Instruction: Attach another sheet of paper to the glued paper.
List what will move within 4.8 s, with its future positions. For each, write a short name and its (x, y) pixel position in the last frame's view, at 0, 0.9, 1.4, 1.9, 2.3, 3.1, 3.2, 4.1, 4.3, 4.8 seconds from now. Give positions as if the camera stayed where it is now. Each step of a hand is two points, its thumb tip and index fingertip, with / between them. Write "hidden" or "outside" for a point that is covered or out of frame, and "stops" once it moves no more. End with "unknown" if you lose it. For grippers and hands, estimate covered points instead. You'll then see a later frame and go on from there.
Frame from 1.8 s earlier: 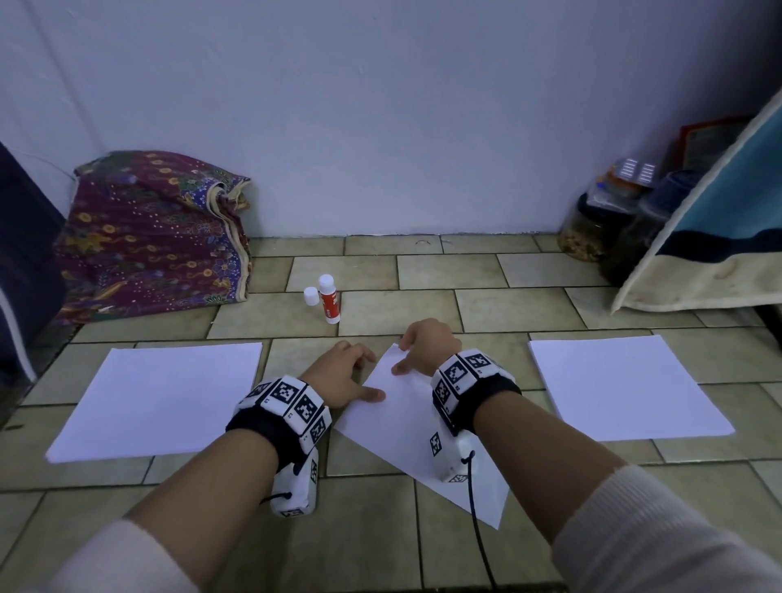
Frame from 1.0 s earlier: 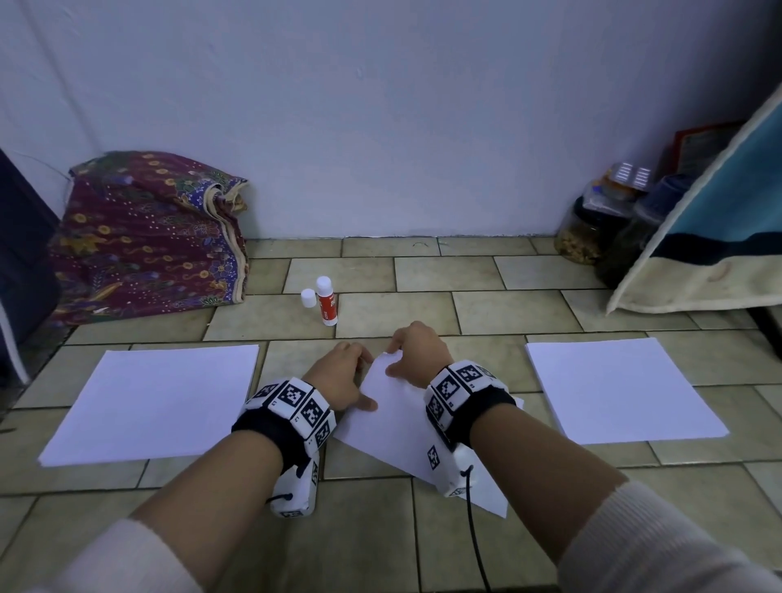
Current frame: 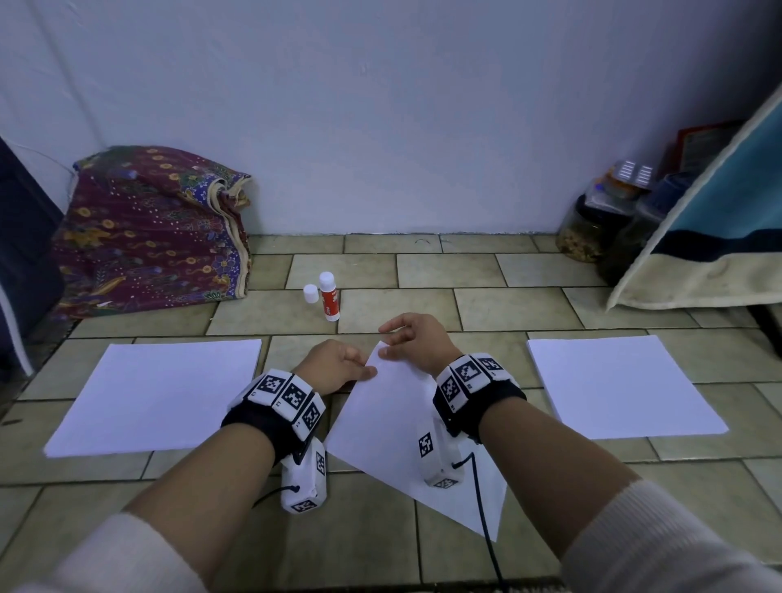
white two-layer paper sheet: (409, 434) (408, 431) (407, 432) (410, 427) (415, 425) (411, 409) (408, 405) (417, 384) (401, 395) (397, 407)
left hand: (374, 372)/(374, 377) (371, 374)/(369, 379) (371, 370)/(370, 373) (364, 387)/(361, 362) (365, 390)/(369, 362) (356, 357)/(360, 360) (349, 351)/(356, 359) (351, 369)/(348, 364) (343, 374)/(348, 363) (352, 360)/(360, 354)
right hand: (379, 353)/(380, 334) (377, 353)/(377, 335) (377, 353)/(380, 337) (381, 355)/(379, 342) (384, 354)/(384, 337) (377, 337)/(376, 335) (378, 331)/(375, 331) (409, 284)/(405, 280) (371, 335)/(373, 329) (365, 339)/(366, 335)

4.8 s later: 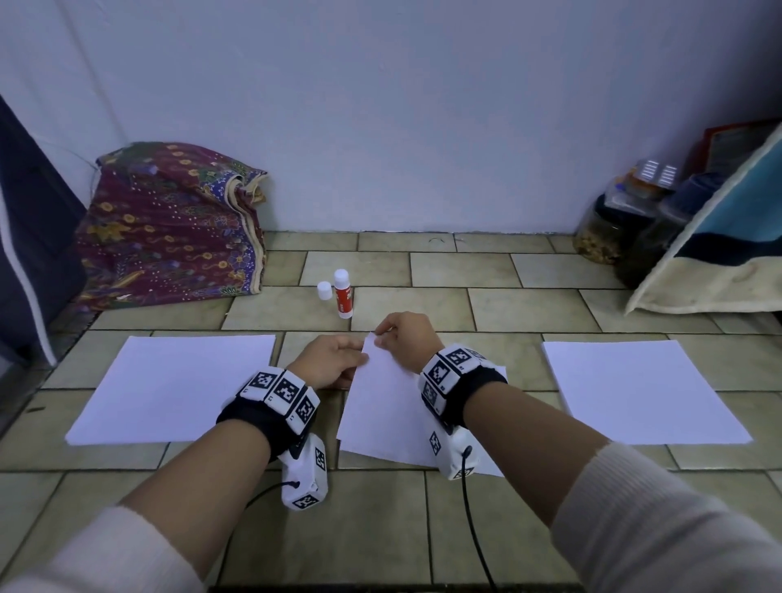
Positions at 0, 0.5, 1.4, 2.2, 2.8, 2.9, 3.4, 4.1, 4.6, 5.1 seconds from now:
white two-layer paper sheet: (409, 406) (411, 407) (401, 381) (406, 380) (408, 383) (408, 384) (408, 381) (409, 384) stops
left hand: (365, 358)/(372, 352) (359, 376)/(370, 355) (328, 331)/(336, 332) (331, 337)/(332, 333) (331, 342)/(331, 335) (331, 342)/(331, 335) (333, 334)/(332, 334) (334, 337)/(334, 340) (339, 334)/(333, 329) (384, 404)/(374, 350)
right hand: (378, 337)/(379, 333) (375, 344)/(373, 341) (452, 345)/(448, 330) (463, 350)/(466, 324) (466, 339)/(472, 323) (467, 337)/(472, 324) (470, 337)/(474, 327) (470, 337)/(474, 331) (493, 322)/(487, 329) (427, 374)/(429, 349)

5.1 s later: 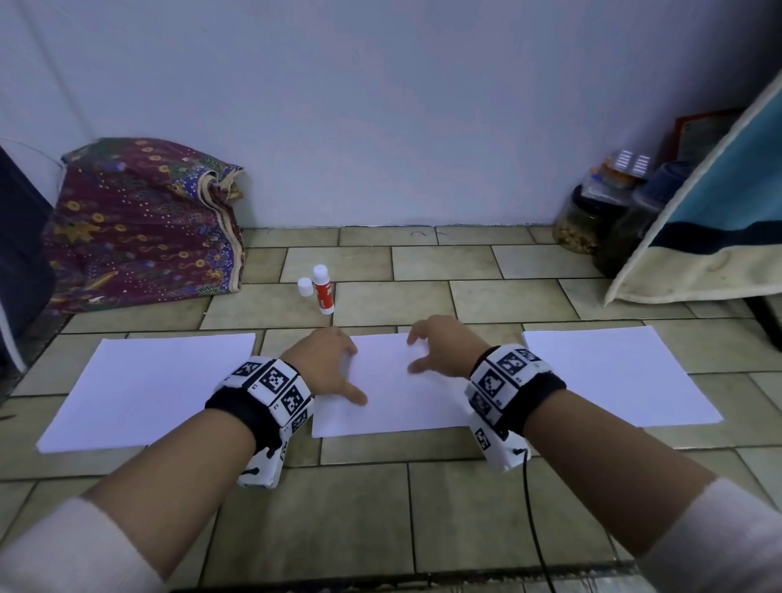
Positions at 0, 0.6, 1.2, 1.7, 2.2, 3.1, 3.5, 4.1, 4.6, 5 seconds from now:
white two-layer paper sheet: (391, 383) (385, 383) (384, 383) (394, 383) (393, 410) (417, 407) (421, 409) (415, 389) stops
left hand: (366, 398)/(356, 345) (345, 420)/(351, 340) (343, 423)/(342, 336) (352, 406)/(344, 341) (372, 389)/(356, 378) (373, 399)/(353, 335) (378, 367)/(354, 347) (354, 409)/(343, 344) (353, 404)/(342, 343) (360, 409)/(337, 356)
right hand: (409, 368)/(411, 343) (410, 370)/(407, 346) (393, 364)/(389, 343) (438, 369)/(459, 337) (429, 353)/(430, 347) (410, 357)/(416, 335) (436, 358)/(434, 336) (358, 400)/(361, 346) (439, 372)/(450, 341) (451, 380)/(473, 346)

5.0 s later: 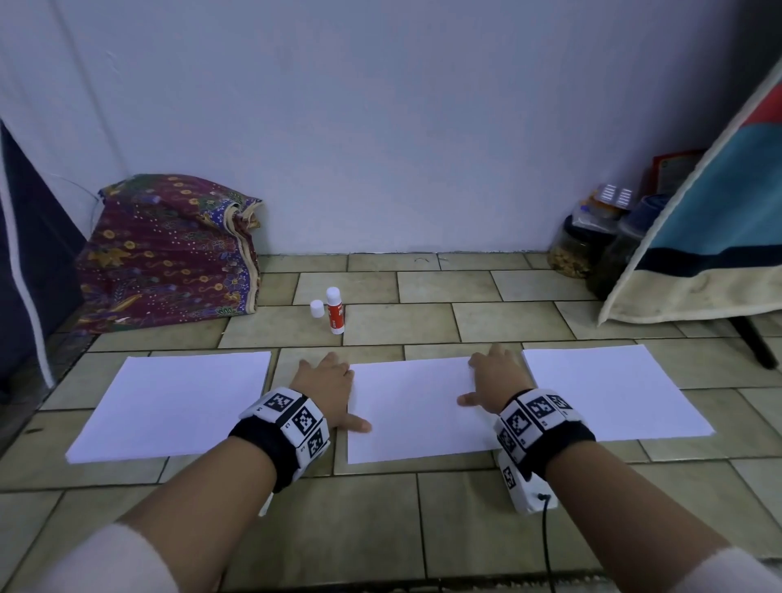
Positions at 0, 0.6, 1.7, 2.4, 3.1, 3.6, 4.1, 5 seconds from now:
white two-layer paper sheet: (422, 408) (405, 432) (416, 437) (404, 402) (405, 398) (405, 395) (410, 376) (409, 295)
left hand: (371, 422)/(348, 373) (381, 413)/(366, 366) (357, 412)/(359, 376) (359, 449)/(345, 360) (339, 449)/(341, 361) (339, 448)/(341, 360) (349, 448)/(339, 359) (373, 427)/(342, 359)
right hand: (456, 395)/(476, 363) (389, 406)/(378, 370) (420, 390)/(417, 376) (438, 412)/(433, 358) (445, 416)/(456, 341) (451, 418)/(441, 395) (465, 390)/(451, 371) (455, 309)/(443, 295)

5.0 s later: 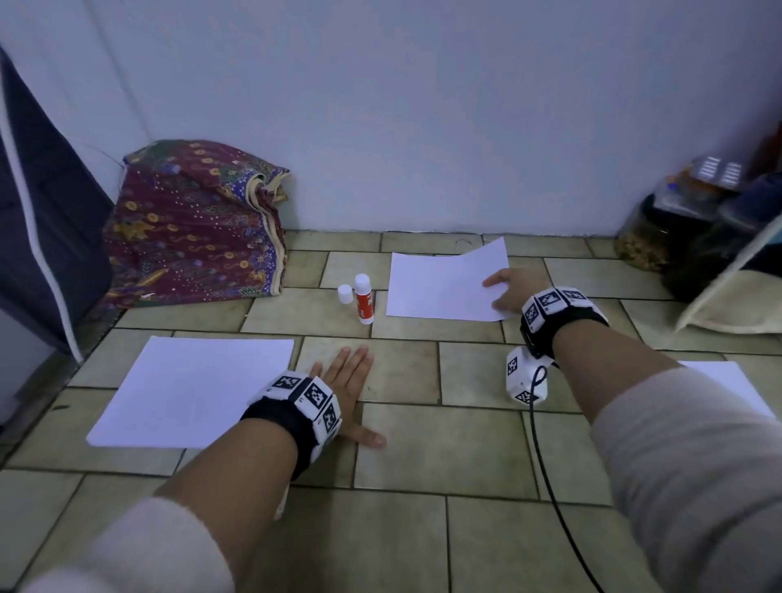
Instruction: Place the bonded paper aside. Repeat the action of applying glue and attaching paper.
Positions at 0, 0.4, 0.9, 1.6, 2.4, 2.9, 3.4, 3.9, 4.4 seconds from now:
white paper sheet: hidden hidden hidden hidden (192, 388) (266, 366) (374, 403) stops
left hand: (399, 442)/(370, 353) (390, 445)/(368, 353) (390, 444)/(367, 353) (385, 440)/(365, 355) (270, 417)/(241, 362) (331, 363)/(313, 329) (451, 430)/(407, 387) (397, 446)/(398, 371) (398, 447)/(395, 375)
right hand: (499, 303)/(486, 285) (499, 308)/(487, 286) (482, 291)/(497, 268) (490, 470)/(535, 366) (489, 466)/(534, 366) (489, 466)/(533, 365) (493, 466)/(532, 362) (416, 332)/(433, 318) (364, 296)/(369, 285)

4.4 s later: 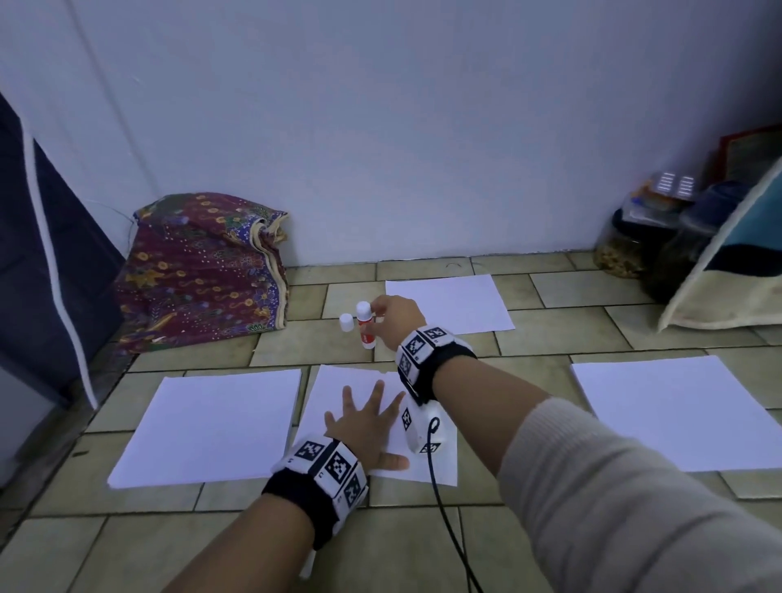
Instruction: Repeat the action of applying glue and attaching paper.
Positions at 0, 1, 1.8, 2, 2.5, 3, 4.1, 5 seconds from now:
white paper sheet: (379, 421) (398, 427) (398, 433) (399, 435) (401, 436) (422, 450) (431, 441) (427, 448)
red and white glue stick: (367, 325) (462, 336) (445, 360) (460, 382) (492, 408) (486, 355) (486, 411) (512, 362)
left hand: (409, 465)/(400, 396) (432, 439)/(425, 386) (436, 439)/(420, 374) (437, 439)/(419, 373) (412, 417)/(440, 385) (431, 424)/(442, 388) (427, 430)/(413, 374) (438, 436)/(451, 394)
right hand: (365, 322)/(369, 312) (455, 344)/(470, 331) (440, 372)/(443, 353) (457, 395)/(457, 376) (494, 415)/(491, 403) (481, 350)/(486, 347) (487, 418)/(481, 409) (508, 355)/(518, 357)

